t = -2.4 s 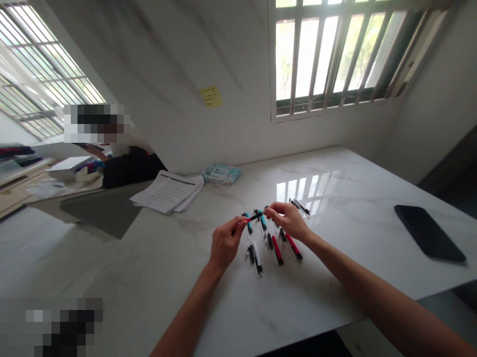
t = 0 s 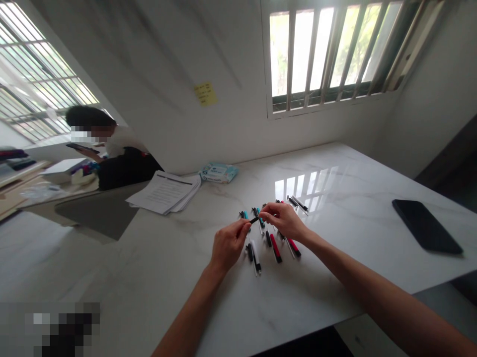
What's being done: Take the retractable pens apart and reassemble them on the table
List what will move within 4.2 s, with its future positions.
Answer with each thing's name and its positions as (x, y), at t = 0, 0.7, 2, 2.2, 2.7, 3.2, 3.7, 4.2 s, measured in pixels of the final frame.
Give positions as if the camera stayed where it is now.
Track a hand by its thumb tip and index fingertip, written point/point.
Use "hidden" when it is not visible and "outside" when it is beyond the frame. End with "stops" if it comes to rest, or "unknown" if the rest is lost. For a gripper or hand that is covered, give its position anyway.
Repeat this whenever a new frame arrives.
red pen barrel: (244, 225) (243, 223) (246, 229) (246, 231) (247, 227) (249, 227) (249, 226) (254, 229)
right hand: (259, 214)/(260, 219) (282, 200)/(280, 197) (259, 223)/(260, 219) (259, 226)/(259, 217) (260, 220)/(260, 215) (260, 227)/(255, 215) (260, 222)/(260, 210) (251, 217)/(239, 199)

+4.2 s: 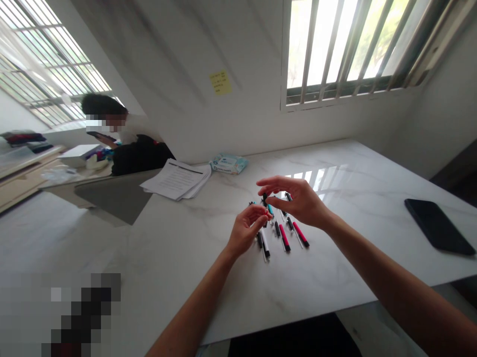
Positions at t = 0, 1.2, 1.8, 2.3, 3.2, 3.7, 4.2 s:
red pen barrel: (267, 215) (257, 209) (264, 213) (259, 217) (254, 214) (256, 215) (262, 218)
black pen grip section: (265, 201) (310, 217) stops
thin pen refill: hidden hidden (270, 208) (277, 210) (315, 234) (317, 234) hidden
left hand: (269, 216)/(267, 214) (264, 210)/(264, 210) (268, 215)/(270, 218) (273, 219)/(272, 216) (268, 216)/(266, 217) (269, 217)/(267, 219) (276, 222)/(275, 225)
right hand: (268, 201)/(258, 183) (311, 209)/(308, 205) (268, 214)/(266, 211) (279, 212)/(276, 209) (310, 224)/(310, 226) (313, 229)/(312, 231) (298, 229)/(294, 224)

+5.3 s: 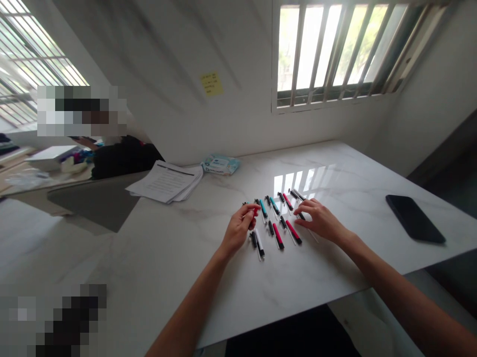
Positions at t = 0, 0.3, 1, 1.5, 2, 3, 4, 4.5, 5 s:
red pen barrel: (252, 218) (250, 217) (273, 216) (284, 210) (317, 220) (310, 223) hidden hidden (310, 227)
left hand: (256, 211)/(261, 210) (257, 210)/(259, 208) (270, 222)/(265, 219) (273, 224)/(269, 222) (271, 223)/(265, 221) (273, 225)/(271, 225) (265, 218)/(265, 214) (250, 208)/(250, 207) (233, 199)/(234, 199)
right hand: (297, 221)/(295, 217) (300, 222)/(296, 217) (282, 216)/(281, 214) (293, 205)/(292, 204) (323, 228)/(321, 226) (314, 230)/(311, 227) (300, 220)/(296, 216) (305, 225)/(298, 222) (288, 206)/(282, 200)

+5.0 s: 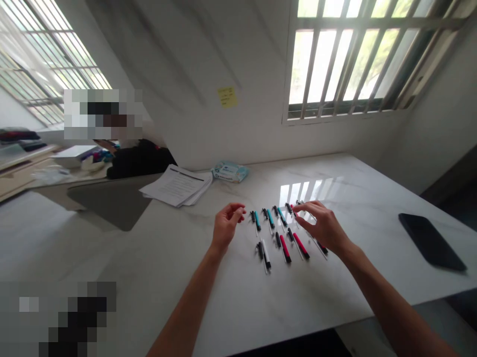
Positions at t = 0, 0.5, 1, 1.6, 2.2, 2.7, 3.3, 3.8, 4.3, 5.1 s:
black pen grip section: (251, 216) (251, 216) (252, 214) (237, 207) (236, 210) (245, 211) (250, 215) stops
left hand: (244, 206)/(244, 206) (241, 209)/(243, 209) (243, 208)/(244, 209) (243, 208)/(240, 208) (241, 211)/(241, 209) (249, 213)/(250, 211) (256, 218)/(257, 215) stops
right hand: (298, 216)/(292, 211) (251, 223)/(244, 201) (253, 221)/(245, 205) (244, 212)/(239, 202) (250, 212)/(252, 212) (266, 204)/(265, 204) (261, 214)/(261, 212) (260, 216)/(260, 214) (261, 213)/(262, 221) (261, 215)/(261, 220)

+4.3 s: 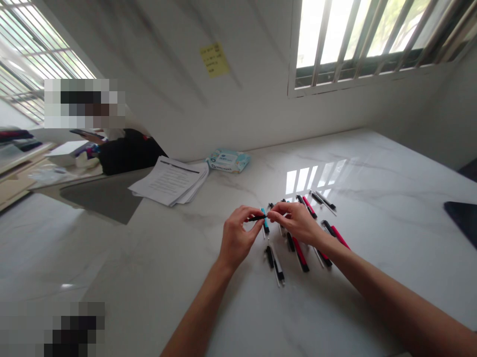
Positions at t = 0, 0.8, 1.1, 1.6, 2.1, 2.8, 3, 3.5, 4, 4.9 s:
teal pen barrel: (265, 223) (265, 223) (265, 223) (265, 223) (263, 218) (246, 214) (247, 214) (242, 211) (241, 211) (250, 208)
black pen grip section: (257, 218) (259, 219) (260, 220) (257, 216) (245, 205) (238, 203) (242, 206) (236, 202) (237, 202) (248, 209)
left hand: (264, 219)/(265, 217) (265, 220)/(266, 217) (266, 221)/(267, 219) (267, 219)/(262, 214) (250, 207)/(246, 203) (246, 209)/(244, 204) (248, 211)/(247, 205) (244, 208)/(241, 201) (244, 207)/(242, 202) (254, 213)/(253, 207)
right hand: (268, 214)/(270, 222) (268, 217)/(269, 221) (268, 217)/(271, 223) (265, 218)/(267, 225) (266, 232)/(252, 200) (252, 229)/(234, 193) (252, 231)/(233, 199) (258, 214)/(256, 210) (259, 216)/(256, 215) (258, 201)/(255, 200)

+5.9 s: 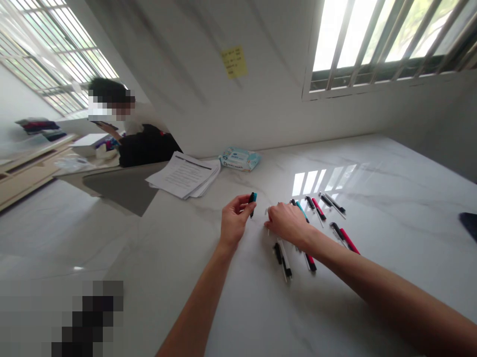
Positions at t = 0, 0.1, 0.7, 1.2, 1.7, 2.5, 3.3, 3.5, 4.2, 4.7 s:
teal pen barrel: (253, 203) (253, 203) (231, 196) (246, 204) (252, 211) (211, 198) (254, 215) (254, 215) (257, 217) (264, 222)
black pen grip section: (251, 198) (251, 198) (228, 190) (243, 204) (251, 206) (204, 193) (258, 212) (258, 213) (262, 214) (272, 218)
thin pen refill: (268, 220) (267, 219) (264, 204) (268, 190) (261, 193) hidden (273, 207) (273, 208) (276, 210) hidden
left hand: (258, 204)/(253, 197) (257, 204)/(253, 197) (235, 196)/(230, 190) (249, 210)/(246, 203) (257, 212)/(254, 206) (214, 198)/(208, 194) (258, 216)/(262, 212) (258, 216)/(262, 212) (262, 217)/(266, 214) (272, 221)/(274, 217)
right hand: (268, 224)/(272, 220) (272, 221)/(273, 220) (277, 210)/(275, 212) (267, 187)/(268, 186) (258, 202)/(257, 201) (219, 261)/(220, 272) (289, 202)/(286, 201) (289, 205)/(285, 201) (286, 210)/(282, 205) (279, 223)/(277, 217)

